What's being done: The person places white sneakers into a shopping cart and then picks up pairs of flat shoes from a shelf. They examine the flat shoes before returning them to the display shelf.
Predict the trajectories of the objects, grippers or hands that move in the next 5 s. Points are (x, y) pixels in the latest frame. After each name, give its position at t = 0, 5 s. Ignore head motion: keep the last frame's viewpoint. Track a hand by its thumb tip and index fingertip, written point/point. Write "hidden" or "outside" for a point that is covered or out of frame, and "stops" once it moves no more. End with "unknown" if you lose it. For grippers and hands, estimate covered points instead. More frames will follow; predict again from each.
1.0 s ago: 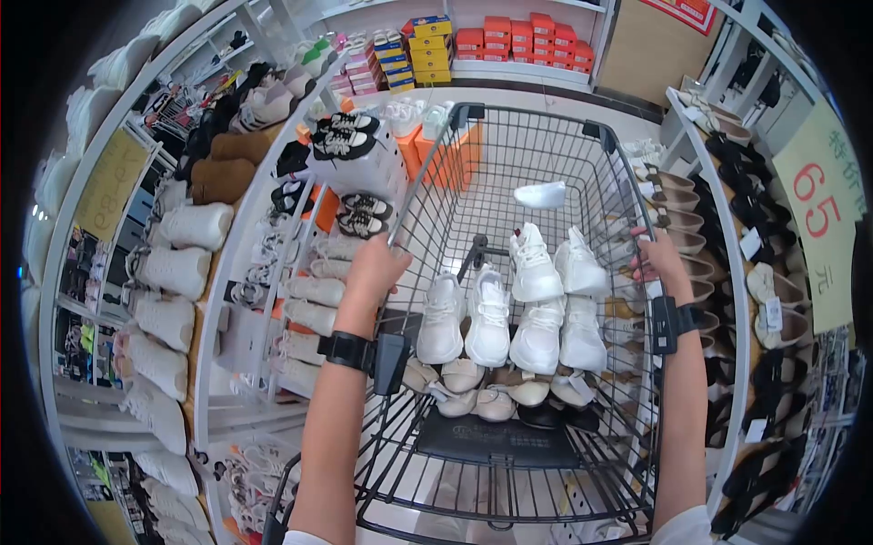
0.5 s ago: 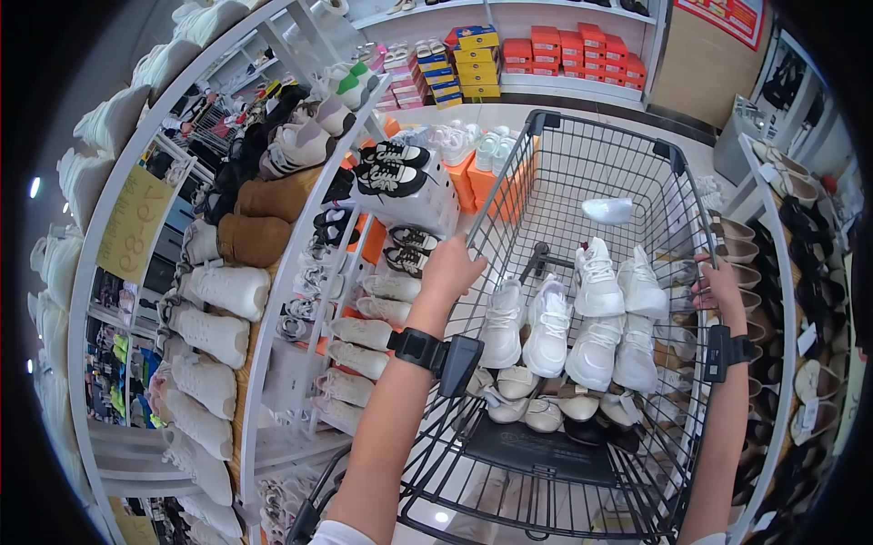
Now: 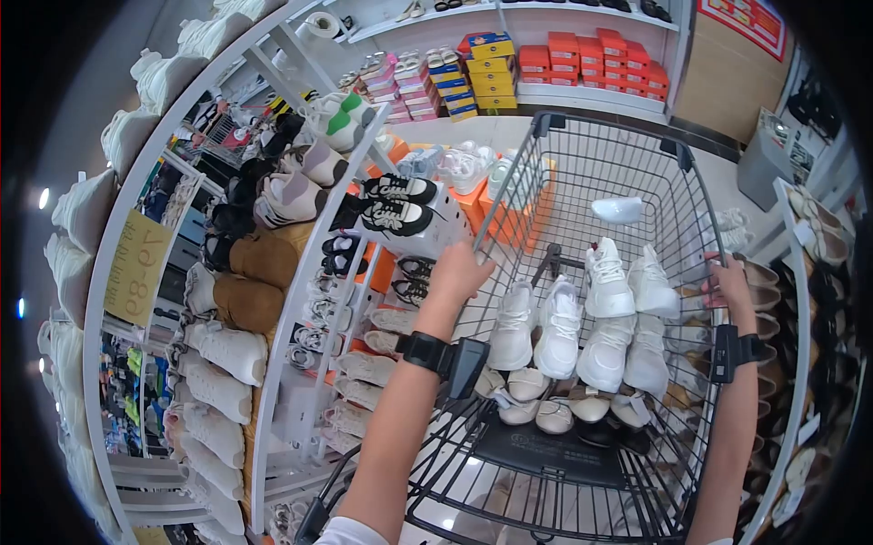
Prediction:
wire shopping cart: (580, 327) (541, 328)
left hand: (491, 266)/(476, 254) (54, 362)/(47, 356)
right hand: (715, 267)/(708, 256) (514, 494)/(542, 482)

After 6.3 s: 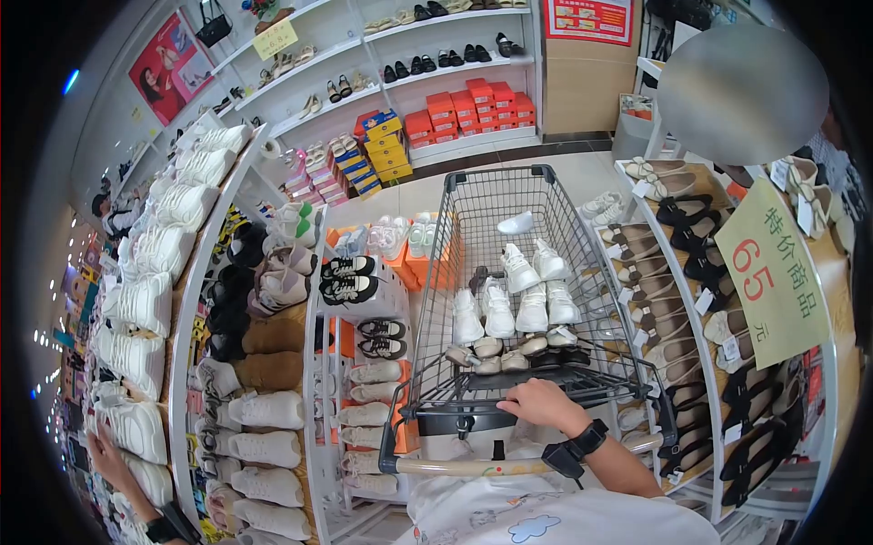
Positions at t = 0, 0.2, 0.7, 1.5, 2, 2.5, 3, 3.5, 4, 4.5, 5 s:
wire shopping cart: (511, 307) (511, 308) (517, 306) (529, 278) (524, 271) (519, 268) (525, 273) (535, 283) (539, 276) (535, 238) (515, 212)
pair of white lace-up sneakers: (134, 443) (117, 437) (366, 310) (491, 271) (483, 267) (478, 262) (485, 203) stops
left hand: (98, 430)/(91, 431) (79, 445)/(72, 441) (334, 268)/(319, 258) (500, 246)/(492, 241) (486, 244)/(478, 241) (485, 278)/(478, 260) (488, 315)/(493, 298) (421, 385)/(416, 358) (428, 385)/(423, 363) (452, 327)/(441, 320) (409, 242)/(395, 223)
right hand: (501, 405)/(516, 407) (500, 408)/(515, 408) (502, 415)/(512, 410) (510, 417)/(515, 421) (509, 407)/(515, 411) (505, 405)/(515, 408) (505, 405)/(517, 409) (505, 398)/(514, 397) (515, 371)/(524, 368) (532, 315)/(541, 317) (528, 276)/(539, 282)

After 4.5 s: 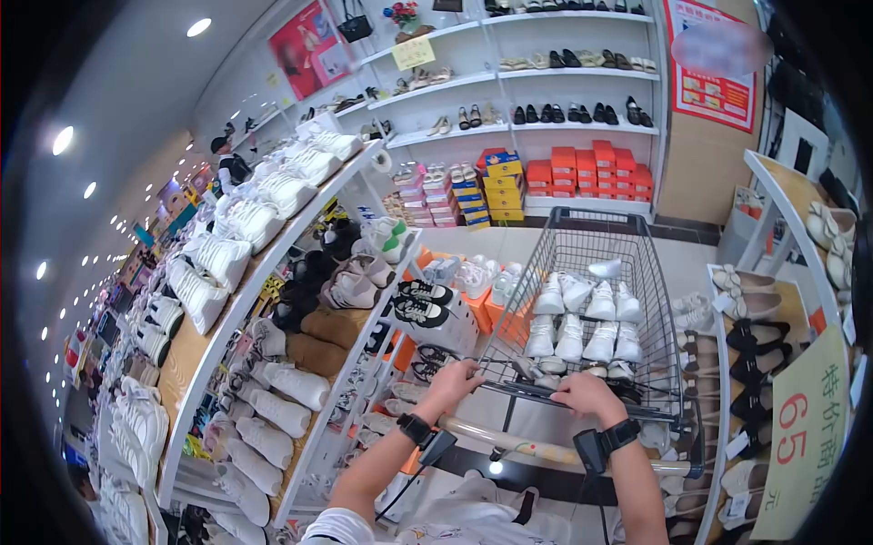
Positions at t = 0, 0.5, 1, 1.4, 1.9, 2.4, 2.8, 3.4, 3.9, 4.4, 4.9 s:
wire shopping cart: (589, 324) (579, 292) (565, 272) (561, 270) (556, 263) (560, 264) (564, 263) (583, 265) (602, 277) stops
pair of chunky white sneakers with tag: (325, 147) (325, 147) (327, 151) (334, 153) (339, 157) (337, 157) (336, 128) (437, 139) (558, 254) (608, 277) (605, 266)
left hand: (482, 380)/(475, 369) (468, 290)/(462, 269) (301, 134)/(281, 133) (303, 135)/(298, 137) (323, 131)/(309, 130) (316, 126)/(311, 124) (304, 97)/(304, 100) (411, 71)/(412, 71) (583, 188)/(584, 186) (628, 234)/(628, 234) (608, 301)/(611, 294)
right hand: (555, 398)/(564, 402) (569, 359)/(579, 368) (575, 356)/(587, 361) (573, 360)/(583, 365) (567, 352)/(575, 358) (568, 353)/(575, 358) (564, 351)/(573, 357) (550, 361)/(564, 364) (538, 362)/(548, 364) (545, 355)/(547, 361) (549, 355)/(550, 363)

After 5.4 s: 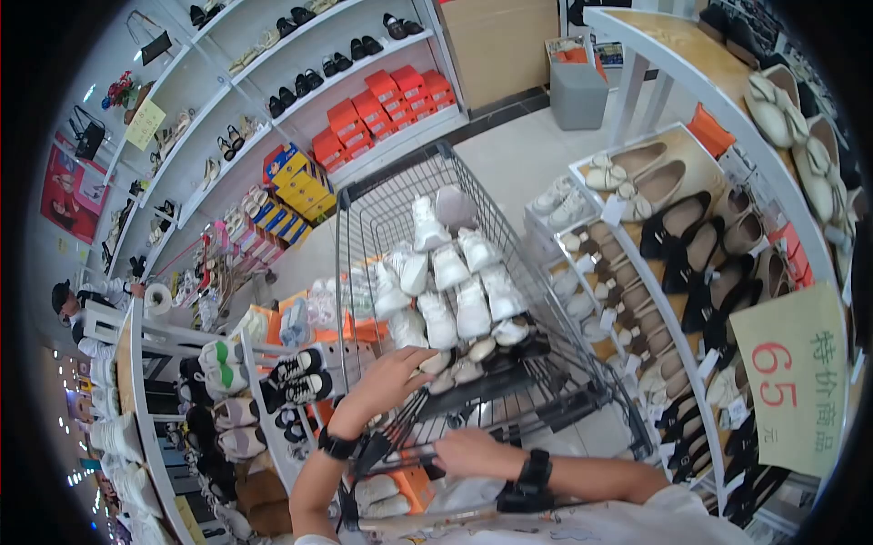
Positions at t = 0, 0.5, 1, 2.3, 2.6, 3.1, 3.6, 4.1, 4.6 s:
wire shopping cart: (450, 307) (420, 399) (428, 486) outside outside outside outside outside outside
left hand: (431, 378)/(434, 355) (426, 524)/(424, 527) outside outside outside outside stops
right hand: (435, 464)/(449, 457) (428, 478)/(443, 470) (549, 523)/(564, 512) outside outside outside outside outside/(554, 544) outside

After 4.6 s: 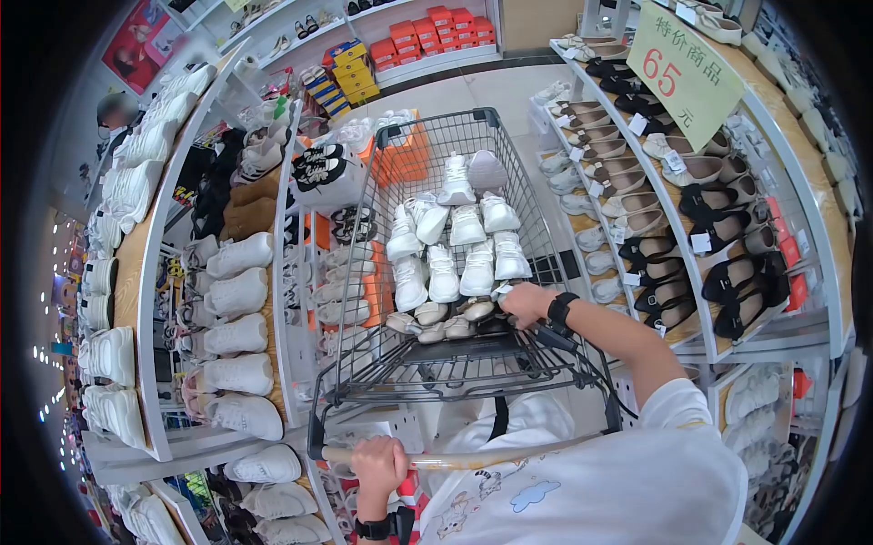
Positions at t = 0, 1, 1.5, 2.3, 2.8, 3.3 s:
wire shopping cart: (454, 266) (451, 300) (451, 300) (484, 276) (486, 270) (488, 263)
black flat shoe with bow: (511, 320) (396, 401) (471, 383) (808, 144) (808, 134) (808, 121)
left hand: (398, 447)/(396, 456) (393, 379)/(420, 349) (467, 402)/(449, 343) (459, 433)/(449, 435) unknown
right hand: (524, 325)/(519, 312) (506, 419)/(484, 394) (517, 426)/(517, 403) (819, 193)/(835, 186) unknown

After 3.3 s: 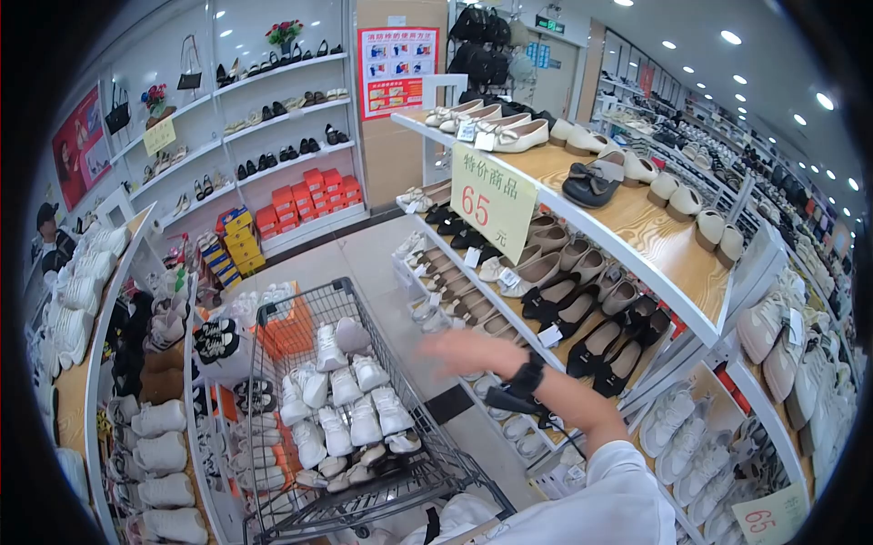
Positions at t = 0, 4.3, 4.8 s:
black flat shoe with bow: (595, 180) (595, 180) (570, 170)

